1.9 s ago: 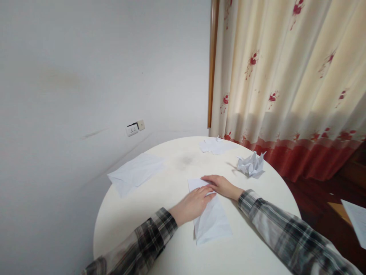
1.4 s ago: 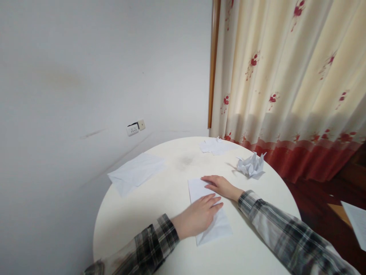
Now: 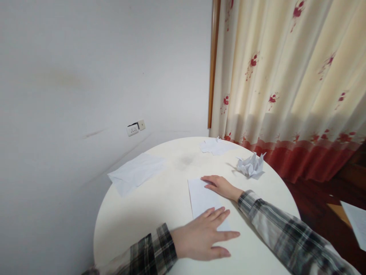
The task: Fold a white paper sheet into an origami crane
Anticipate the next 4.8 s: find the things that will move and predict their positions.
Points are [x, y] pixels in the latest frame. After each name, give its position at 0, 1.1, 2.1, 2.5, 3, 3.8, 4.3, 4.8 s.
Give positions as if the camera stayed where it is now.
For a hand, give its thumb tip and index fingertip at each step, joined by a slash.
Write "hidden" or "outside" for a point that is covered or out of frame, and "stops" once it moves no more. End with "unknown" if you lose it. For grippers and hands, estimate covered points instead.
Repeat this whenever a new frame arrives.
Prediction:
white paper sheet: [208, 206] [212, 209] [206, 191] stops
right hand: [206, 187]/[202, 179] [210, 184]/[204, 178] [205, 186]/[198, 179] [205, 186]/[198, 176] [205, 186]/[199, 175] [214, 176]/[214, 169] stops

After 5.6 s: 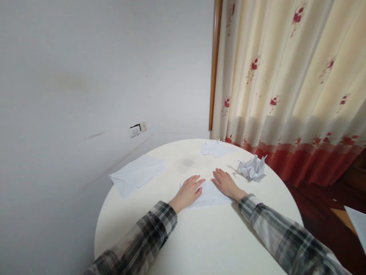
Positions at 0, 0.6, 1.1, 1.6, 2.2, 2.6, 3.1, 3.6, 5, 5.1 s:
white paper sheet: [206, 194] [207, 192] [206, 191] [206, 190] [202, 191] [201, 192] stops
right hand: [213, 180]/[213, 173] [215, 176]/[214, 174] [215, 178]/[217, 169] [213, 184]/[222, 165] [213, 191]/[205, 188] [214, 197]/[205, 195] [214, 199]/[206, 199] [213, 199]/[207, 201] [209, 196]/[205, 201] [208, 196]/[206, 201]

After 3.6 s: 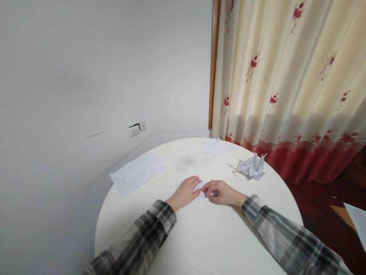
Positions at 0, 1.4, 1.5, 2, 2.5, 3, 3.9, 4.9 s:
left hand: [200, 190]/[203, 183] [203, 187]/[204, 183] [203, 187]/[204, 183] [202, 189]/[205, 185] [201, 188]/[205, 184] [201, 188]/[204, 185] [203, 198]/[206, 185] [198, 186]/[199, 178]
right hand: [213, 198]/[207, 199] [209, 195]/[205, 200] [208, 194]/[206, 200] [211, 182]/[207, 180] [207, 189]/[206, 183] [215, 201]/[205, 183] [222, 208]/[209, 182] [205, 197]/[199, 194]

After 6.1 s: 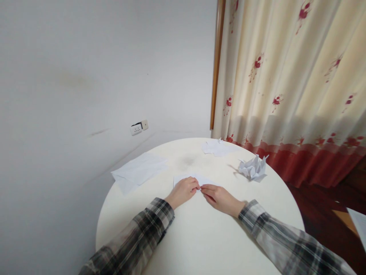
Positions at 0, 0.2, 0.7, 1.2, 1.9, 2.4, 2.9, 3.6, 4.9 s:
left hand: [195, 188]/[199, 190] [194, 190]/[199, 191] [193, 190]/[201, 191] [194, 190]/[201, 191] [197, 182]/[202, 178] stops
right hand: [206, 196]/[199, 194] [207, 196]/[201, 193] [208, 194]/[201, 192] [208, 195]/[201, 192] [207, 196]/[200, 193] [204, 200]/[198, 198] [204, 175]/[206, 176] [204, 182]/[208, 176] [216, 189]/[218, 182]

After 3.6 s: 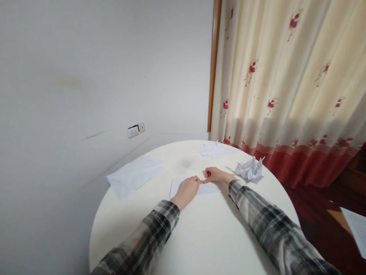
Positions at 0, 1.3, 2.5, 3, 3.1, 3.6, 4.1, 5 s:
white paper sheet: [197, 186] [197, 185] [198, 184] [191, 175] [194, 174] [194, 172] [208, 183] [204, 185]
left hand: [199, 185]/[202, 184] [198, 183]/[200, 183] [202, 183]/[201, 179] [195, 190]/[201, 187] [191, 189]/[203, 184] [191, 180]/[197, 177] [196, 178]/[199, 173] [201, 186]/[202, 181]
right hand: [204, 184]/[207, 178] [216, 191]/[217, 184] [212, 173]/[216, 182] [214, 174]/[217, 183] stops

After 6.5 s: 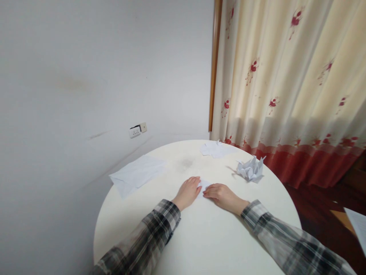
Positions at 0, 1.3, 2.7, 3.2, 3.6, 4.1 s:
white paper sheet: [203, 188] [203, 188] [206, 194] stops
left hand: [201, 187]/[202, 182] [203, 187]/[202, 181] [203, 191]/[210, 185] stops
right hand: [210, 196]/[203, 199] [212, 201]/[203, 201] [211, 194]/[207, 187] [214, 201]/[208, 188] [219, 209]/[208, 189] [223, 213]/[209, 188]

